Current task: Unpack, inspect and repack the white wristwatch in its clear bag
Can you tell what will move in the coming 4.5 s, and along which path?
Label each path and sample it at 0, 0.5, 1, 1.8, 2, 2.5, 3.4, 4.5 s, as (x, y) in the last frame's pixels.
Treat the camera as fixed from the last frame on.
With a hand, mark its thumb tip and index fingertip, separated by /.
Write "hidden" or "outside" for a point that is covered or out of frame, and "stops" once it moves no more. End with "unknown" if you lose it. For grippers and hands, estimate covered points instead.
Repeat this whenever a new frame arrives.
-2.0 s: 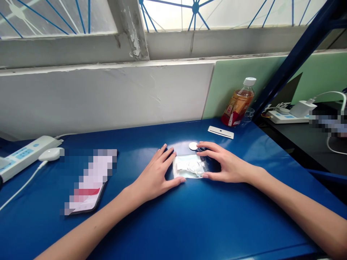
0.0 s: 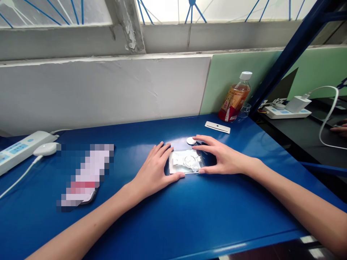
left hand: (184, 175)/(175, 148) (183, 176)/(174, 147) (181, 171)/(177, 149) (181, 175)/(182, 149) (182, 177)/(182, 153) (182, 176)/(180, 153) (183, 178)/(179, 152) (183, 176)/(180, 155)
right hand: (201, 174)/(191, 150) (202, 173)/(192, 151) (202, 177)/(190, 155) (200, 150)/(195, 152) (200, 152)/(195, 150) (199, 176)/(189, 152) (198, 176)/(188, 151) (197, 160)/(189, 149)

